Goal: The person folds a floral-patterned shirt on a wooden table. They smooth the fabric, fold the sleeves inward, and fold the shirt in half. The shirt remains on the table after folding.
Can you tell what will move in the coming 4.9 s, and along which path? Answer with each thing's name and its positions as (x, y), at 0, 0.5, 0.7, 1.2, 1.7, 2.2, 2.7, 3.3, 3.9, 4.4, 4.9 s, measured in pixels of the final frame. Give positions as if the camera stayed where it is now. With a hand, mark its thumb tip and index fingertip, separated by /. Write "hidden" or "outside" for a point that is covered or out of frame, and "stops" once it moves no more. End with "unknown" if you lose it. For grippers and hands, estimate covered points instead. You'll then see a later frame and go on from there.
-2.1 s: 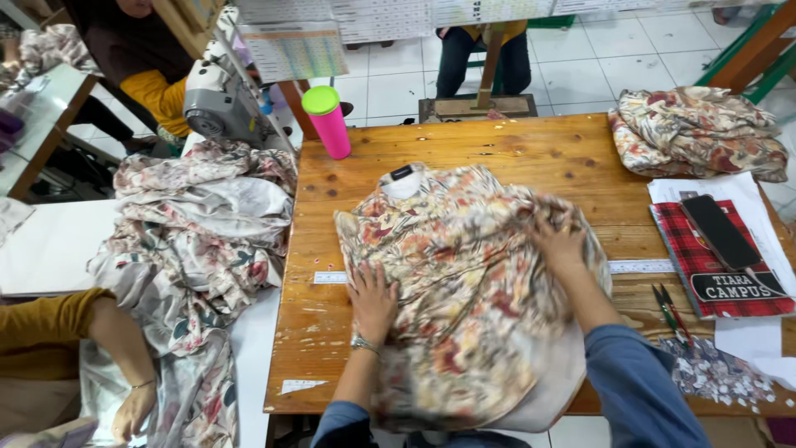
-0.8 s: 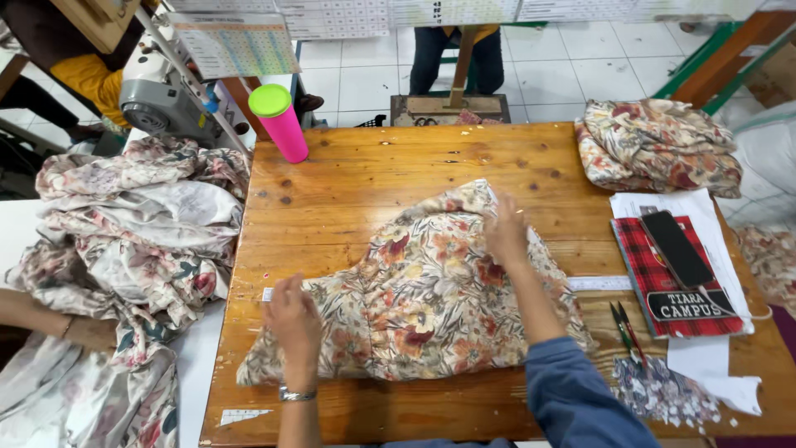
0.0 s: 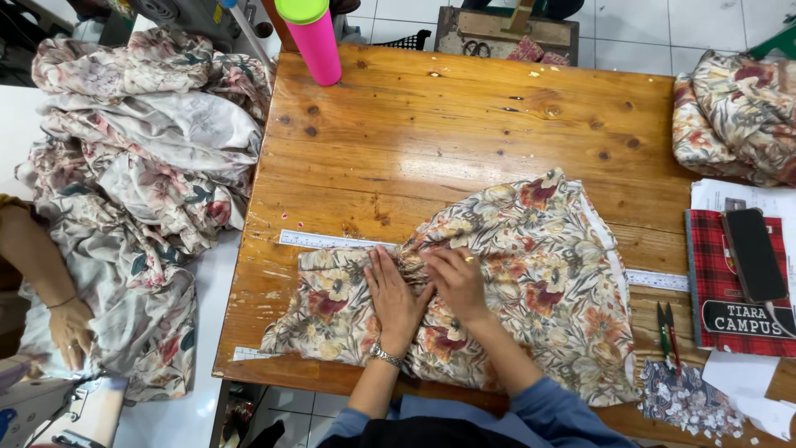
floral-patterned shirt: (479, 299) (460, 308) (471, 302) (473, 304) (487, 298) (485, 299) (483, 302) (483, 303) (488, 298) stops
thread snips: (668, 336) (668, 336) (668, 336) (660, 296) (472, 253) (467, 265) (448, 258) (446, 266) (434, 266) (418, 279) (416, 281)
left hand: (434, 284)/(382, 250) (427, 289)/(390, 256) (396, 277)/(373, 249) (419, 285)/(402, 270) (342, 259)/(350, 263) (344, 258)/(357, 263) (352, 263)/(359, 267) (399, 272)/(396, 274) stops
right hand: (424, 268)/(422, 252) (480, 274)/(483, 255) (603, 274)/(622, 251) (662, 300)/(655, 301) (468, 247)/(459, 270) (473, 254)/(460, 262) (441, 261)/(440, 263) (431, 265)/(435, 263) (422, 275)/(424, 268) (413, 289)/(417, 278) (410, 285)/(419, 279)

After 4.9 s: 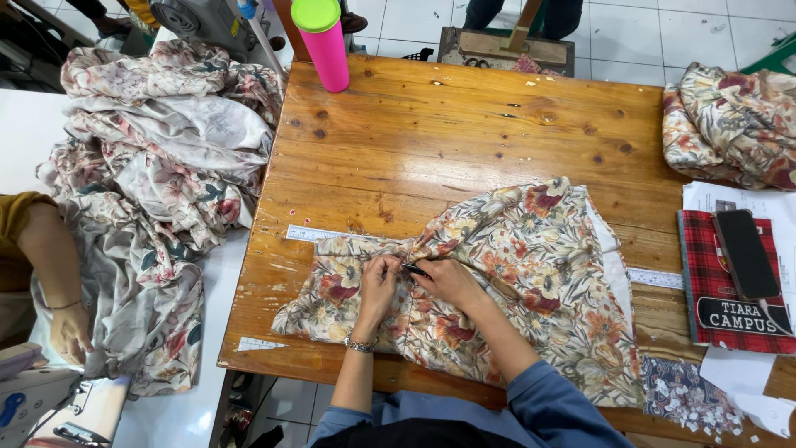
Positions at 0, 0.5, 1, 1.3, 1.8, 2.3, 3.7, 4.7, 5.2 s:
floral-patterned shirt: (488, 286) (486, 284) (487, 286) (486, 285) (483, 285) (484, 293) (464, 272) (467, 282) (478, 286)
thread snips: (419, 271) (424, 268) (418, 266) (436, 255) (436, 288) (452, 284) (416, 302) (469, 254) (453, 261)
left hand: (398, 261)/(398, 267) (407, 263)/(404, 262) (399, 260)/(397, 262) (355, 255)/(373, 257) (434, 315)/(390, 261) (414, 307)/(407, 304) (432, 328)/(385, 296) (402, 306)/(372, 284) (426, 316)/(379, 278)
right hand: (414, 275)/(422, 270) (423, 278)/(424, 265) (416, 277)/(426, 272) (426, 263)/(430, 264) (417, 291)/(418, 273) (446, 279)/(440, 287) (410, 304)/(416, 289) (456, 262)/(454, 254) (421, 276)/(433, 269)

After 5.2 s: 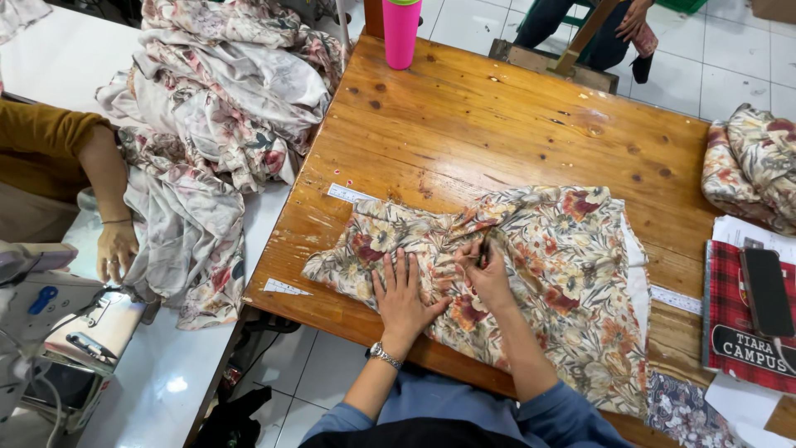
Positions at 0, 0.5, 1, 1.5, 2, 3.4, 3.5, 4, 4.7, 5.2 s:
floral-patterned shirt: (504, 280) (502, 252) (504, 268) (505, 275) (505, 277) (506, 275) (503, 271) (516, 278) (515, 285) (515, 285)
thread snips: (484, 253) (490, 268) (496, 284) (437, 304) (444, 301) (613, 310) (664, 317) (690, 350) stops
left hand: (447, 300)/(409, 254) (450, 293)/(408, 250) (413, 298)/(393, 279) (444, 319)/(399, 273) (448, 326)/(398, 275) (423, 309)/(421, 278) (419, 323)/(422, 299) (437, 290)/(433, 293) (457, 278)/(460, 261) (509, 315)/(508, 307)
right hand: (449, 261)/(462, 257) (456, 259)/(459, 257) (473, 285)/(472, 272) (437, 313)/(443, 300) (433, 320)/(446, 303) (597, 302)/(594, 300) (636, 309)/(649, 306) (466, 287)/(464, 288) (526, 302)/(486, 266) (496, 351)/(524, 312)

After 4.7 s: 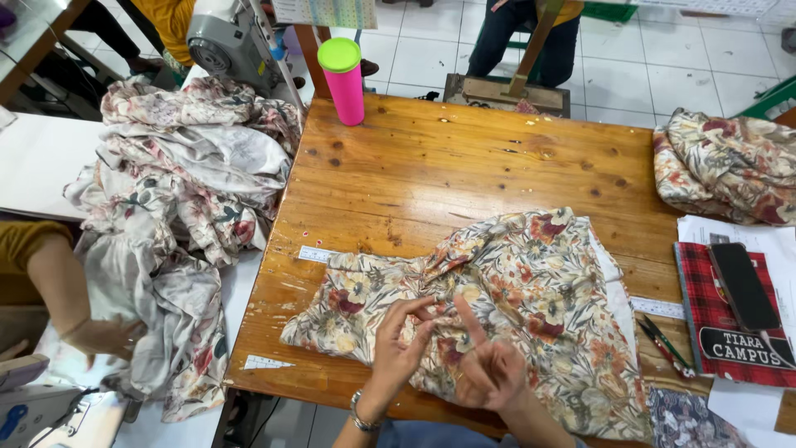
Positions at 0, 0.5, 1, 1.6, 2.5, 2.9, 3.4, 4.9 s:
left hand: (433, 327)/(433, 308) (482, 364)/(479, 357) (498, 372)/(501, 359) (518, 385)/(531, 347) (412, 320)/(406, 297) (406, 319)/(397, 291) (416, 370)/(415, 351) (414, 344)/(411, 350)
right hand: (502, 341)/(459, 310) (481, 398)/(499, 356) (491, 396)/(509, 349) (510, 394)/(540, 341) (505, 343)/(516, 304) (419, 376)/(419, 360) (428, 366)/(428, 343) (436, 333)/(434, 335)

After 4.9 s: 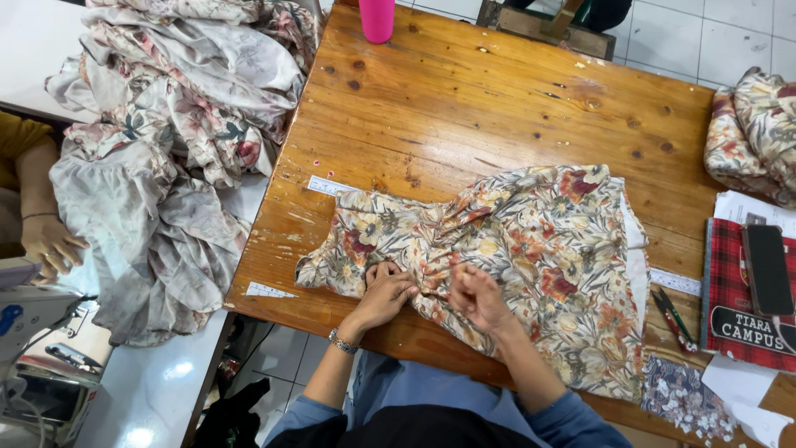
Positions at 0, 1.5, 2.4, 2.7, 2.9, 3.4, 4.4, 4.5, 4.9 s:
floral-patterned shirt: (498, 268) (484, 257) (494, 252) (505, 280) (505, 293) (503, 277) (502, 288) stops
left hand: (417, 287)/(412, 293) (380, 210)/(377, 192) (447, 232)/(420, 200) (454, 276)/(409, 234) (453, 265)/(410, 224) (452, 255)/(402, 215) (394, 208)/(394, 208) (396, 216)/(392, 208) (436, 246)/(431, 240)
right hand: (441, 279)/(439, 281) (575, 196)/(595, 191) (507, 254)/(518, 226) (556, 269)/(573, 248) (477, 249)/(481, 240) (464, 224)/(468, 203) (504, 226)/(511, 199) (569, 246)/(573, 217) (680, 334)/(688, 322)

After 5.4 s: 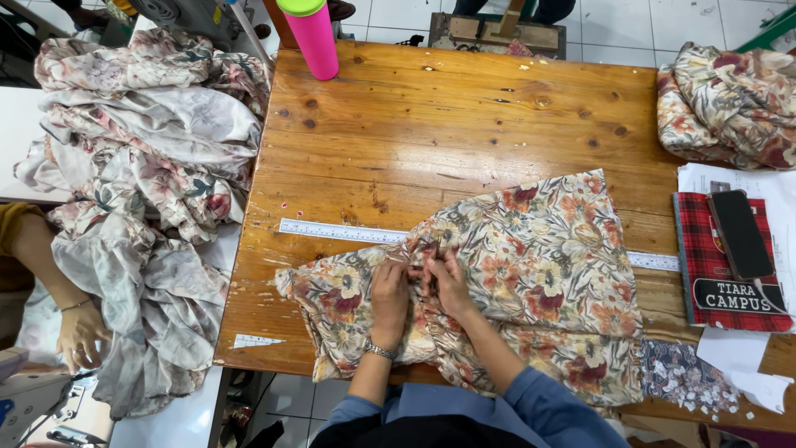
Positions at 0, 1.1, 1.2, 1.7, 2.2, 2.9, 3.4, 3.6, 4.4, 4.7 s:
floral-patterned shirt: (479, 292) (480, 295) (481, 296) (482, 295) (482, 296) (470, 296) (468, 266) (464, 268) (467, 262) (473, 257)
thread snips: (435, 261) (479, 262) (474, 281) (429, 308) (439, 301) (494, 317) (519, 275) (526, 267) (422, 302) (426, 288)
left hand: (405, 271)/(404, 268) (384, 280)/(382, 273) (417, 291)/(413, 284) (400, 291)/(403, 288) (387, 290)/(385, 280) (434, 343)/(406, 287) (351, 283)/(356, 287) (350, 288)/(351, 286) (395, 297)/(393, 296) (404, 301)/(393, 296)
right hand: (440, 258)/(440, 256) (462, 264)/(461, 268) (452, 279)/(451, 282) (430, 318)/(433, 308) (435, 306)/(436, 299) (489, 308)/(485, 296) (498, 274)/(494, 265) (514, 266)/(503, 262) (421, 313)/(426, 308) (423, 300)/(432, 300)

